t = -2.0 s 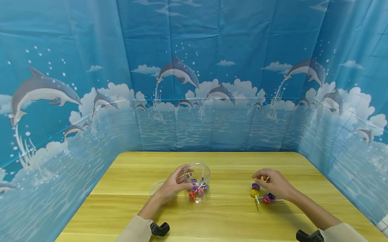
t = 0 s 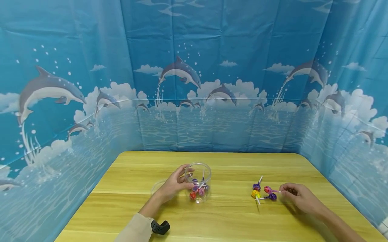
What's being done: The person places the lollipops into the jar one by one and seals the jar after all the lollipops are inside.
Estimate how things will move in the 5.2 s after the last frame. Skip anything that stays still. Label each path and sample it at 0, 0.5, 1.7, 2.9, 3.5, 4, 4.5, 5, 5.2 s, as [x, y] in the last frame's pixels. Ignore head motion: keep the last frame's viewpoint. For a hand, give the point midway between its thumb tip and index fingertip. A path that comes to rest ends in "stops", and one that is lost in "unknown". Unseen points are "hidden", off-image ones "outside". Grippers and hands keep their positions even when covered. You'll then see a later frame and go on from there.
pink lollipop: [269, 190] [254, 178] [216, 164] [193, 175] hidden hidden hidden hidden hidden
right hand: [286, 192] [269, 178] [232, 163] [207, 170] [206, 168] [214, 168] [224, 168] [239, 171] [245, 173]

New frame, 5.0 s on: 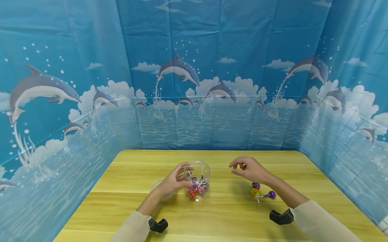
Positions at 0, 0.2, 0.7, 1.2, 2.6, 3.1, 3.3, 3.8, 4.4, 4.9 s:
purple lollipop: [256, 186] [256, 186] [256, 186] [256, 186] [253, 181] [253, 176] [252, 174] [245, 170] [236, 167] [229, 166]
right hand: [236, 169] [242, 171] [257, 177] [265, 177] [266, 182] [266, 177] [265, 175] [258, 170] [249, 167] [243, 165]

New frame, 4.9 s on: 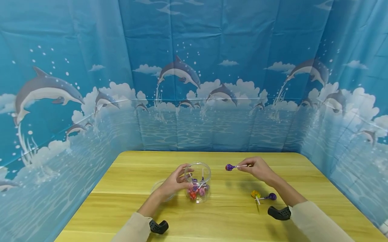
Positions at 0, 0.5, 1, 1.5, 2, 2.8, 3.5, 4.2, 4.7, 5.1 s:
purple lollipop: [230, 167] [222, 165] [211, 162] [203, 165] [197, 174] hidden hidden hidden hidden hidden
right hand: [244, 167] [234, 166] [223, 161] [216, 163] [208, 170] [210, 168] [226, 169] [246, 178] [261, 187] [266, 192]

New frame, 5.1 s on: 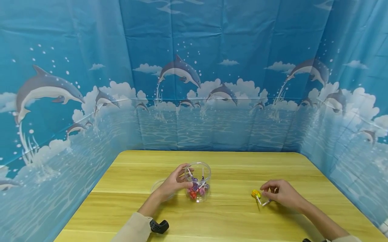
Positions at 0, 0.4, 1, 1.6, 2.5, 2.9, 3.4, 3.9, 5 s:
purple lollipop: [271, 198] [273, 197] [272, 194] [263, 184] [249, 176] [244, 174] [234, 168] [218, 164] hidden
right hand: [266, 192] [269, 199] [270, 197] [272, 181] [262, 175] [257, 174] [248, 170] [232, 164] [207, 163]

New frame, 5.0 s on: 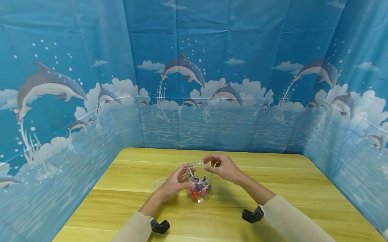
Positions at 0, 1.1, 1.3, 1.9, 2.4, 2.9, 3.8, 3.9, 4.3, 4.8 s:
yellow lollipop: [258, 197] [258, 197] [258, 197] [258, 197] [258, 197] [258, 196] [259, 196] [259, 196] [259, 192] [253, 184]
right hand: [210, 165] [231, 168] [236, 169] [251, 182] [264, 197] [268, 204] [271, 200] [272, 201] [272, 198] [266, 189]

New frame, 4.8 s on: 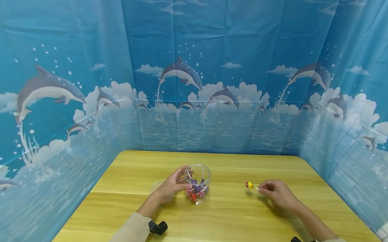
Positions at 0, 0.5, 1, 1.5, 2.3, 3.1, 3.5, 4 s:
yellow lollipop: [250, 185] [240, 177] [225, 168] [202, 167] [200, 181] stops
right hand: [263, 190] [253, 181] [238, 170] [217, 168] [203, 165] [207, 167] [208, 173] [205, 176]

